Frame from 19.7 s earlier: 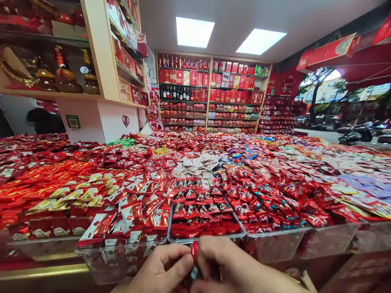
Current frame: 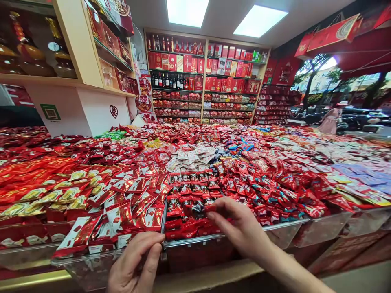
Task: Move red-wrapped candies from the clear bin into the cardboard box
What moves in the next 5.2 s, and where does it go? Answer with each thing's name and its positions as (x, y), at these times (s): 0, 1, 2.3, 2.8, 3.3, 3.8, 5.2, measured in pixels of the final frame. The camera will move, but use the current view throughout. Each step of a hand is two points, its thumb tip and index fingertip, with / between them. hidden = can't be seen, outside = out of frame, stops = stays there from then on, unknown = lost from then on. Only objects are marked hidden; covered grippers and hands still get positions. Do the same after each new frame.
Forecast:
red-wrapped candy: (200, 209) (185, 220) hidden hidden hidden hidden hidden
red-wrapped candy: hidden hidden hidden outside (218, 243) (204, 217) hidden
right hand: (206, 225)/(206, 226) (191, 217)/(193, 221) unknown

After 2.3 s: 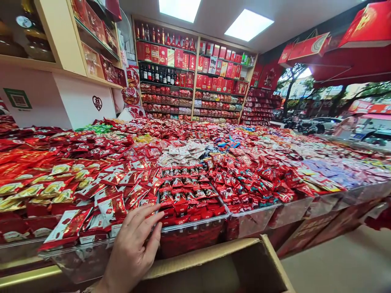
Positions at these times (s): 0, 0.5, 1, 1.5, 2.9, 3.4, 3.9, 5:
red-wrapped candy: hidden (194, 266) (208, 225) (195, 205) hidden hidden hidden hidden
left hand: (157, 225)/(167, 215) (180, 261)/(184, 235) (181, 238)/(186, 221) (181, 208)/(184, 207) (184, 210)/(188, 213) (176, 205)/(180, 199) (168, 212)/(174, 203) unknown

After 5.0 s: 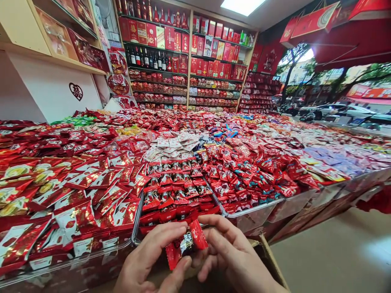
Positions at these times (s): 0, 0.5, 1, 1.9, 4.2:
red-wrapped candy: (186, 243) (213, 201) (199, 200) (191, 205) hidden
right hand: (206, 234)/(197, 223) (222, 207)/(219, 203) (207, 197)/(201, 200) (196, 205)/(191, 208) outside/(198, 286)

